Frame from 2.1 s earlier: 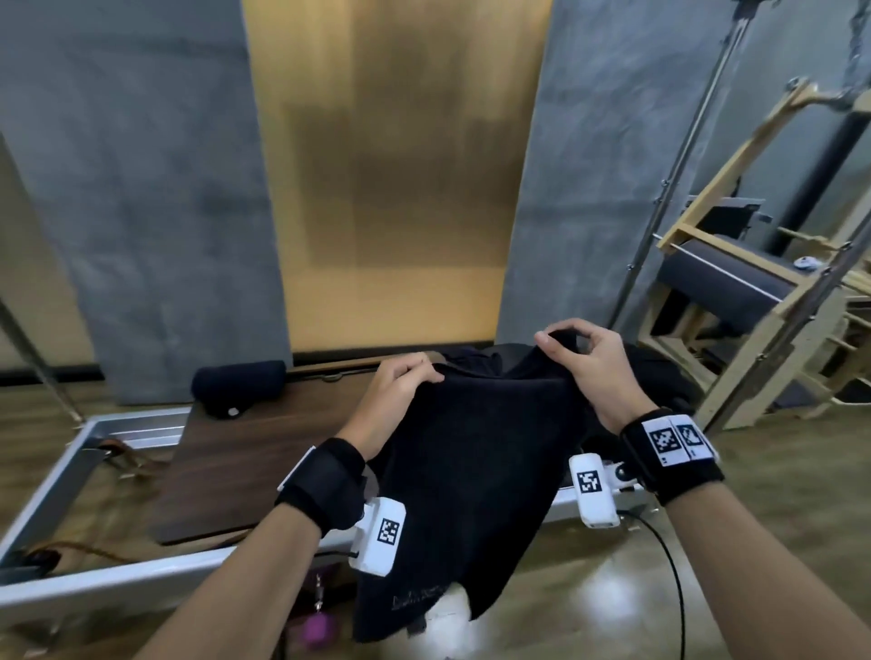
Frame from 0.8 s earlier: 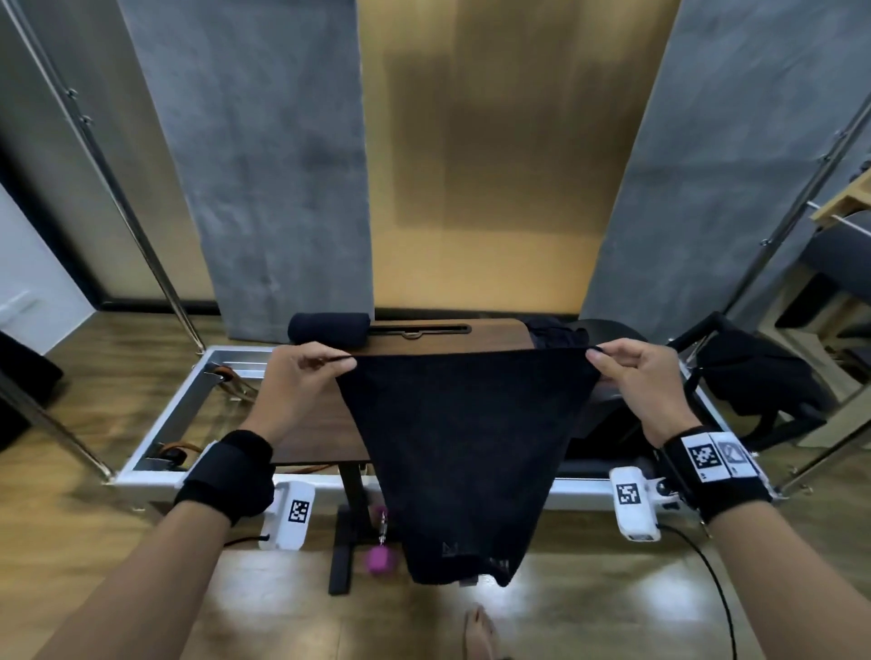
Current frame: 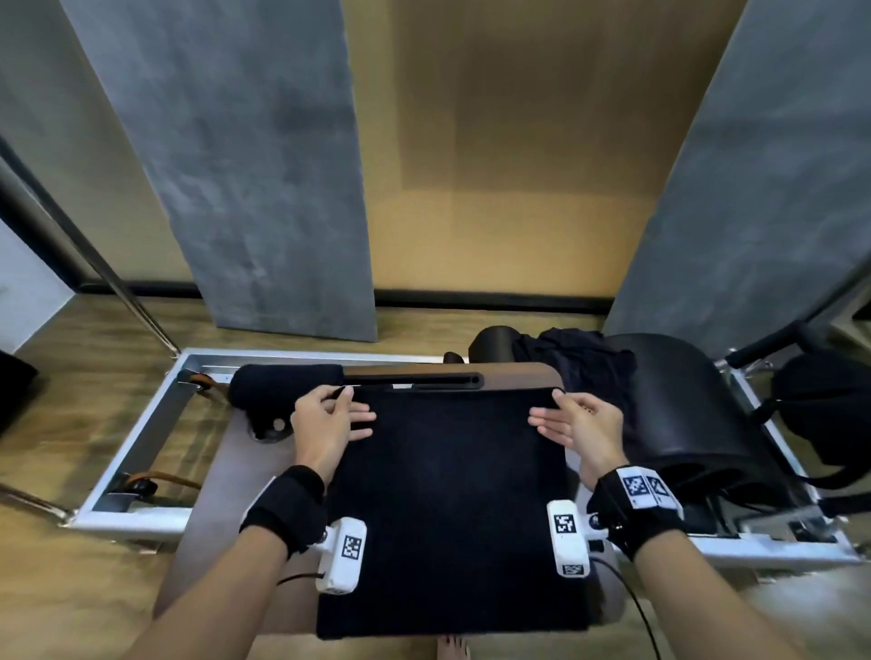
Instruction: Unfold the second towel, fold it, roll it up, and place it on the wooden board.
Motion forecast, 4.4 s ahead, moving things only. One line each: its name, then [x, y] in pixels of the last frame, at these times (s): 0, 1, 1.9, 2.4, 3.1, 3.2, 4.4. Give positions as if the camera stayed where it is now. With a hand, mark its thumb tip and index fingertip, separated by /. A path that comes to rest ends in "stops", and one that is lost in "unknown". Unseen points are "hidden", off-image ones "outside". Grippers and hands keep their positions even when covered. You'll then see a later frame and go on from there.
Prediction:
black towel with white logo: [452, 504] [447, 498] [450, 505] [451, 502] [449, 488] [448, 493] [454, 431]
left hand: [345, 391]/[352, 395] [377, 506]/[375, 515] [392, 448]/[389, 457] [388, 480]/[373, 478] [358, 523]/[351, 495] [380, 583]/[379, 560] [364, 379]/[360, 380]
right hand: [554, 393]/[554, 400] [524, 495]/[522, 501] [513, 451]/[519, 461] [514, 472]/[529, 464] [538, 515]/[539, 500] [535, 560]/[534, 553] [549, 372]/[538, 364]

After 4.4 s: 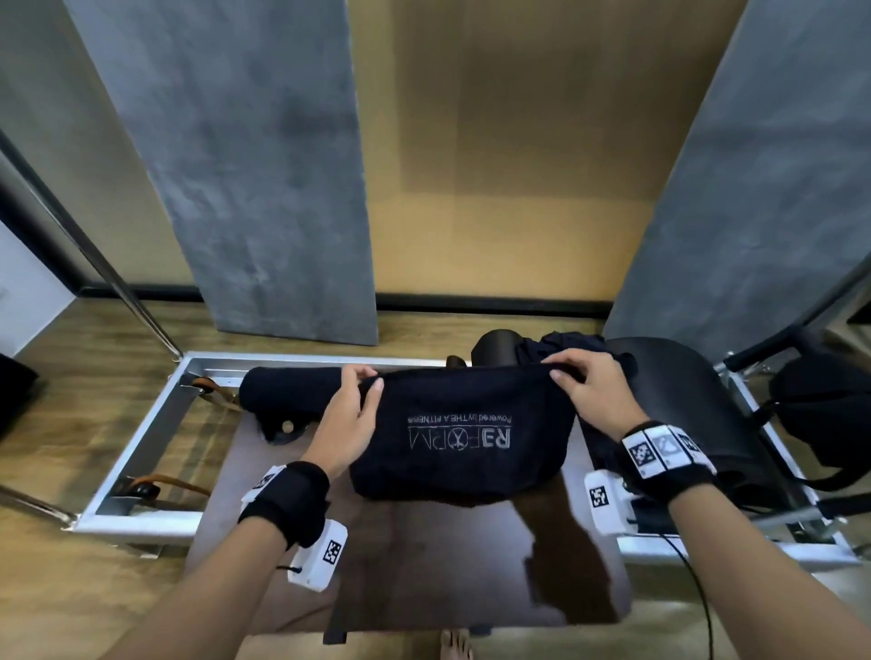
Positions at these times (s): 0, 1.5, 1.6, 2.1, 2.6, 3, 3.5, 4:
black towel with white logo: [463, 433] [458, 406] [450, 394] [447, 416] [449, 403] [438, 454] [437, 379] [434, 508]
left hand: [375, 382]/[371, 382] [348, 349]/[352, 349] [331, 355]/[340, 348] [276, 317]/[283, 329] [260, 338]/[266, 345] [234, 331]/[236, 345] [260, 318]/[268, 329] [319, 544]/[315, 581]
right hand: [556, 374]/[544, 366] [553, 363]/[557, 357] [564, 358]/[575, 353] [637, 314]/[639, 321] [641, 329]/[646, 342] [658, 321]/[659, 340] [621, 304]/[615, 313] [562, 578]/[552, 591]

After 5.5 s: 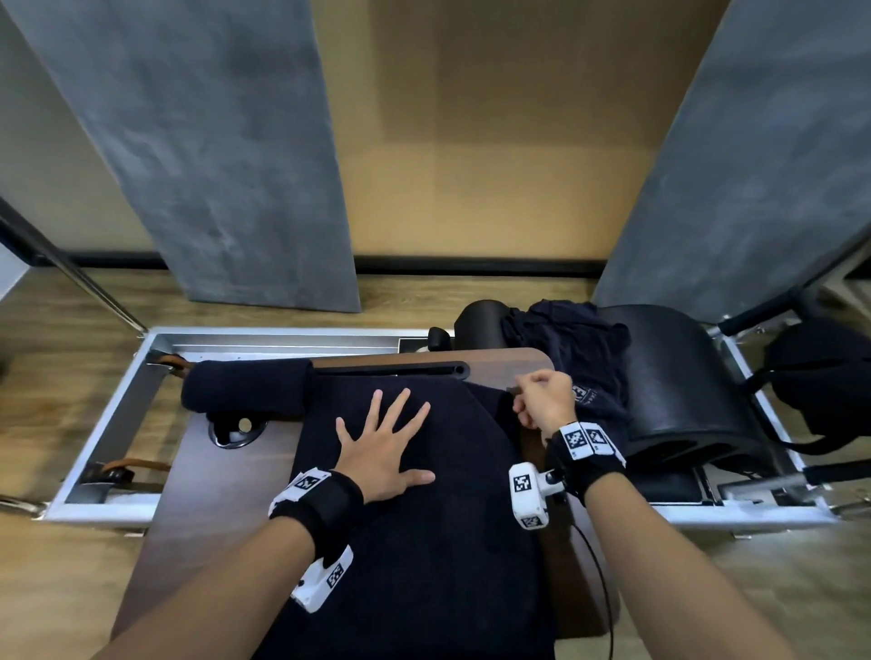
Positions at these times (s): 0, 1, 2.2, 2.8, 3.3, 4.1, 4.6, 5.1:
black towel with white logo: [422, 517] [409, 517] [414, 534] [424, 506] [432, 520] [406, 544] [409, 542] [410, 529]
left hand: [433, 476]/[427, 405] [359, 564]/[351, 505] [306, 482]/[299, 495] [334, 438]/[324, 426] [405, 539]/[400, 512] outside/[373, 654] [364, 622]/[353, 619] [376, 602]/[349, 596]
right hand: [511, 382]/[514, 395] [504, 526]/[497, 526] [529, 490]/[524, 482] [525, 444]/[520, 439] [506, 579]/[487, 584] outside/[434, 630] [470, 614]/[451, 607] [441, 642]/[428, 617]

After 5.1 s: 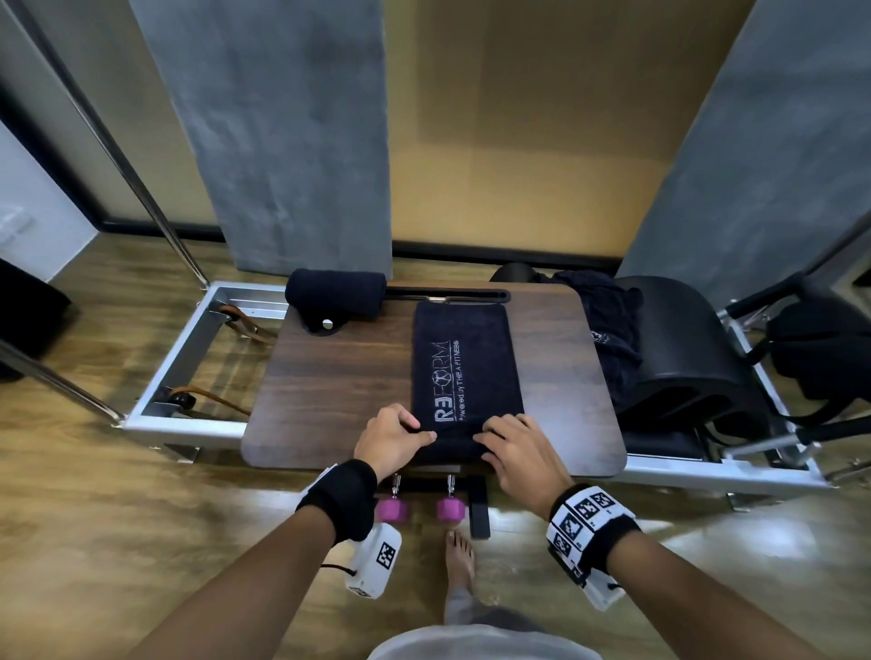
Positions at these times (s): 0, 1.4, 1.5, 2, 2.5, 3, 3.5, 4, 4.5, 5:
black towel with white logo: [465, 381] [462, 373] [460, 372] [460, 365] [460, 360] [463, 358] [463, 347] [466, 336] [434, 356] [358, 346]
left hand: [437, 432]/[415, 428] [454, 407]/[443, 390] [451, 401]/[444, 389] [448, 362]/[443, 356] [437, 345]/[445, 345] [447, 323]/[441, 307] [454, 294]/[430, 313] [458, 285]/[440, 301] [410, 307]/[391, 300] [303, 300]/[303, 313]
right hand: [487, 459]/[477, 442] [485, 388]/[479, 389] [484, 385]/[476, 381] [470, 367]/[471, 366] [461, 369]/[467, 346] [477, 319]/[475, 320] [495, 302]/[511, 319] [500, 287]/[508, 303] [444, 310]/[460, 310] [367, 307]/[382, 304]

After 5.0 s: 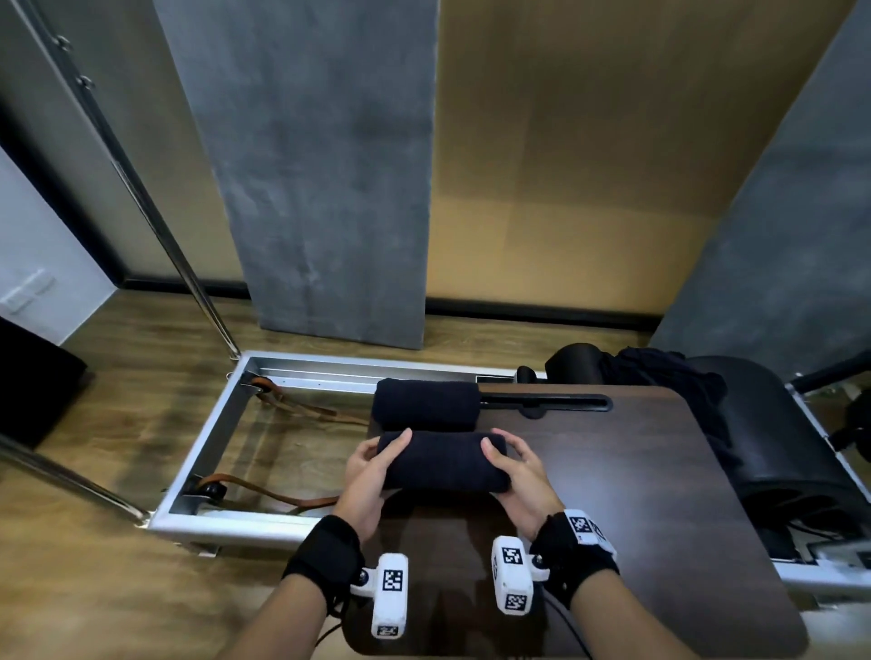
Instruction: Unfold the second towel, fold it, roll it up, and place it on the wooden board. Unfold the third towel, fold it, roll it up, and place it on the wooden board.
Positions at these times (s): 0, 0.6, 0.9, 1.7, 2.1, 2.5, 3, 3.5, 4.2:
black towel with white logo: [442, 461] [431, 453] [431, 452] [429, 449] [406, 449] stops
black towel with white logo: [683, 388] [683, 388] [683, 388] [683, 388] [683, 388] [683, 388] [690, 403] [771, 393] outside
left hand: [409, 434]/[397, 438] [378, 422]/[374, 433] [376, 429]/[377, 436] [390, 435]/[390, 449] [604, 446]/[594, 463] [712, 417]/[706, 432] [720, 394]/[718, 404] [775, 393]/[753, 382] outside
right hand: [483, 443]/[490, 431] [467, 438]/[478, 438] [466, 438]/[472, 452] [499, 458]/[513, 446] [615, 464]/[606, 465] [752, 423]/[740, 427] [729, 452]/[716, 434] [804, 355]/[801, 364] outside

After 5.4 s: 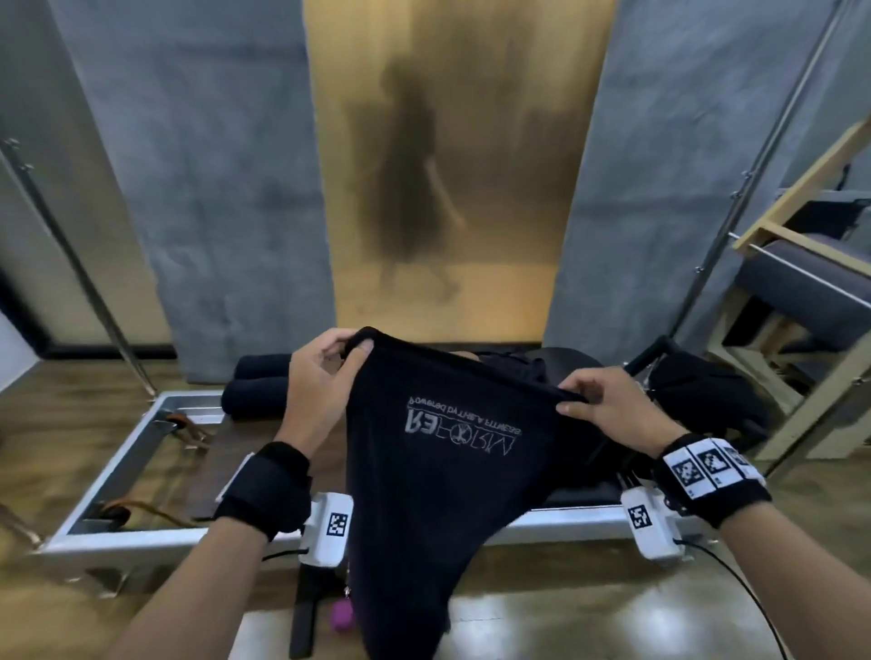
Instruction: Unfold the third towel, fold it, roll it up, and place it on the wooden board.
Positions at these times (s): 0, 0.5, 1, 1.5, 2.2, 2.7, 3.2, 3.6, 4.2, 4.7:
black towel with white logo: [442, 469] [428, 455] [416, 460] [409, 419] [405, 416] [405, 423] [407, 437] [401, 419] [403, 433] [399, 414]
left hand: [367, 343]/[370, 339] [304, 374]/[295, 370] [296, 360]/[298, 366] [320, 354]/[318, 355] [340, 359]/[333, 356] [347, 428]/[350, 429] [338, 489]/[339, 491] [367, 370]/[367, 374] [357, 456]/[346, 459] [339, 430]/[325, 415]
right hand: [557, 413]/[561, 406] [536, 378]/[536, 374] [512, 348]/[511, 355] [477, 347]/[476, 352] [455, 349]/[463, 340] [463, 417]/[462, 416] [485, 482]/[490, 483] [438, 372]/[440, 375] [460, 453]/[471, 450] [466, 422]/[470, 408]

